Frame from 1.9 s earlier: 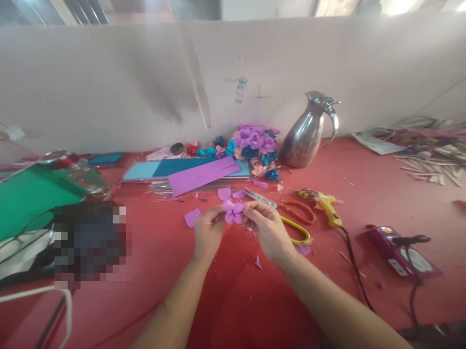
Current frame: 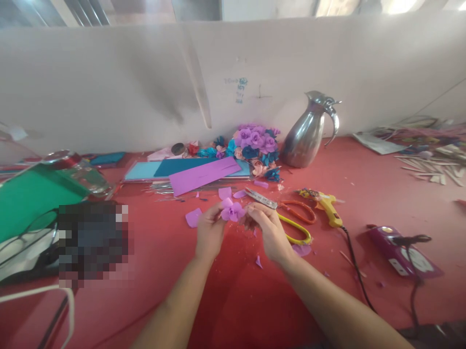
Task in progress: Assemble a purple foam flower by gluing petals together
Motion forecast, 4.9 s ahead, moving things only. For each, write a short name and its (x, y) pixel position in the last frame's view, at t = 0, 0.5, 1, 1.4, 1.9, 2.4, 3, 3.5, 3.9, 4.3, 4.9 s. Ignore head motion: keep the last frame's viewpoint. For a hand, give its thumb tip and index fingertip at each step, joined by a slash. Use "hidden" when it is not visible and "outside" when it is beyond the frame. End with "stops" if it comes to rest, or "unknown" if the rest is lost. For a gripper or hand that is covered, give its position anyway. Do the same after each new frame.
purple foam flower: (232, 210) (234, 210) (227, 201) (236, 204) (235, 203) (237, 205) (238, 207) (238, 206) (238, 209) (240, 210) (233, 205)
left hand: (233, 212)/(234, 210) (235, 214)/(238, 212) (234, 211)/(236, 206) (241, 215)/(244, 206) (239, 215)/(242, 207) (243, 215)/(246, 214) (242, 215)/(247, 211) (237, 214)/(243, 208) (235, 212)/(242, 208) (236, 213)/(243, 209) (237, 213)/(238, 208)
right hand: (249, 209)/(243, 223) (242, 215)/(240, 223) (251, 210)/(244, 218) (246, 207)/(245, 207) (245, 215)/(243, 213) (246, 215)/(242, 214) (250, 215)/(246, 214) (248, 210)/(247, 221) (247, 211)/(247, 218) (250, 207)/(249, 217) (240, 214)/(237, 219)

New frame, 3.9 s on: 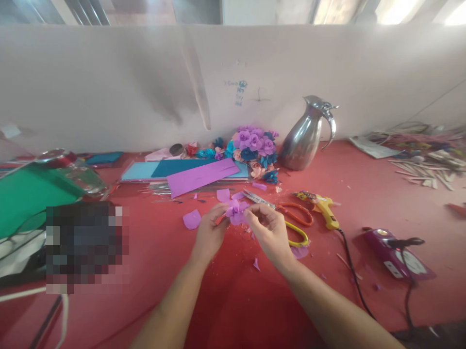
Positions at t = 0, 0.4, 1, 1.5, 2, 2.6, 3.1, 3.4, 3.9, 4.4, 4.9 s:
purple foam flower: (237, 211) (239, 212) (232, 207) (231, 209) (231, 210) (231, 212) (225, 203) (216, 201) (201, 190) (202, 203) (215, 207)
right hand: (246, 213)/(245, 220) (249, 210)/(248, 219) (238, 216)/(235, 221) (236, 218)/(238, 231) (230, 222)/(231, 237) (232, 222)/(230, 234) (230, 225)/(229, 232) (275, 210)/(271, 206) (266, 209)/(262, 203) (251, 220)/(246, 219) (239, 221)/(236, 208)

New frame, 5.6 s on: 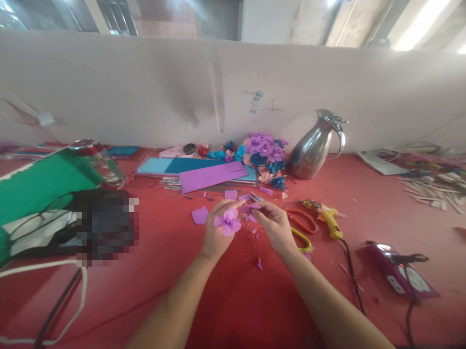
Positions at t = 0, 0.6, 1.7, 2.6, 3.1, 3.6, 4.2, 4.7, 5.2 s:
purple foam flower: (227, 222) (216, 203) (233, 212) (235, 210) stops
purple foam petal: (252, 205) (240, 211) (241, 235) (240, 234) (241, 232) (242, 233) (241, 233) (241, 233) (245, 222)
yellow hot glue gun: (327, 215) (327, 215) (338, 205) (278, 236) (279, 235) (281, 236) (277, 237) (302, 224) (315, 221)
left hand: (240, 214)/(246, 203) (235, 206)/(236, 207) (239, 227)/(238, 227) (236, 229)/(238, 228) (238, 234)/(238, 228) (236, 234)/(238, 227) (236, 234)/(238, 226) (236, 235)/(237, 227) (241, 221)/(241, 210)
right hand: (252, 211)/(250, 209) (244, 217)/(243, 220) (327, 217)/(328, 216) (273, 255)/(273, 244) (274, 254)/(275, 240) (277, 253)/(279, 242) (273, 254)/(275, 245) (294, 238)/(294, 231) unknown

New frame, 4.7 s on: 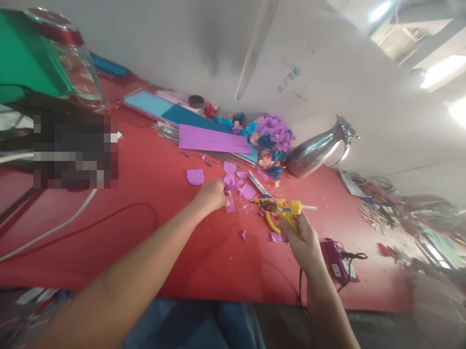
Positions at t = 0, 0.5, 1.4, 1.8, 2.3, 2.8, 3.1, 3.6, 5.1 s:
purple foam flower: (231, 181) (237, 179) (250, 176) (246, 186) (247, 171) (244, 169) (243, 168) (248, 175) (256, 176)
purple foam petal: (230, 205) (241, 195) (270, 176) (263, 178) (265, 177) (267, 176) (263, 176) (268, 175) (268, 172)
yellow hot glue gun: (288, 210) (298, 211) (314, 213) stops
left hand: (225, 205)/(227, 198) (237, 193)/(240, 183) (247, 179)/(246, 177) (247, 185)/(247, 182) (247, 183)/(244, 183) (250, 181)/(241, 181) (247, 177)/(240, 180) (253, 185)/(247, 178) (249, 183)/(244, 175)

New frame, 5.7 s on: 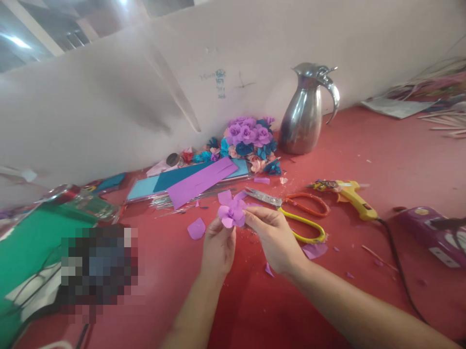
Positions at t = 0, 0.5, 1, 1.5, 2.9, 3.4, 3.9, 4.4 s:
purple foam flower: (232, 209) (231, 212) (241, 218) (238, 217) (230, 219) (231, 216) (231, 210) (231, 208)
left hand: (234, 219)/(232, 214) (234, 220)/(229, 215) (244, 225)/(236, 220) (239, 224)/(233, 217) (235, 224)/(228, 217) (234, 222)/(230, 216) (234, 219)/(231, 214) (233, 217)/(230, 212)
right hand: (240, 213)/(232, 212) (252, 204)/(243, 203) (248, 209)/(249, 213) (257, 196)/(255, 207) (239, 225)/(236, 223) (242, 217)/(238, 216) (241, 212)/(240, 218) (241, 213)/(241, 220)

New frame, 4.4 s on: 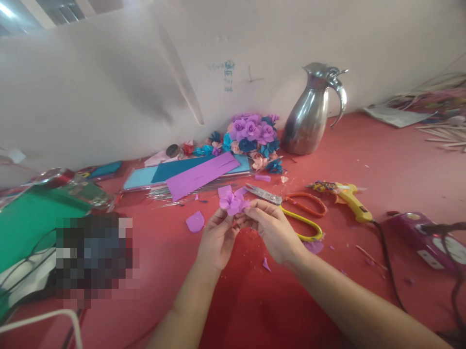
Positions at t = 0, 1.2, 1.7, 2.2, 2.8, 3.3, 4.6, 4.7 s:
purple foam flower: (234, 202) (229, 199) (236, 199) (235, 203) (228, 207) (225, 197) stops
yellow hot glue gun: (346, 194) (346, 194) (346, 194) (346, 194) (346, 194) (346, 194) (285, 213) (279, 211)
right hand: (245, 208)/(244, 214) (245, 211)/(243, 208) (241, 213)/(240, 212) (240, 216)/(238, 213) (242, 220)/(238, 216) (257, 206)/(249, 199) (277, 229)/(280, 221) (270, 228)/(273, 216)

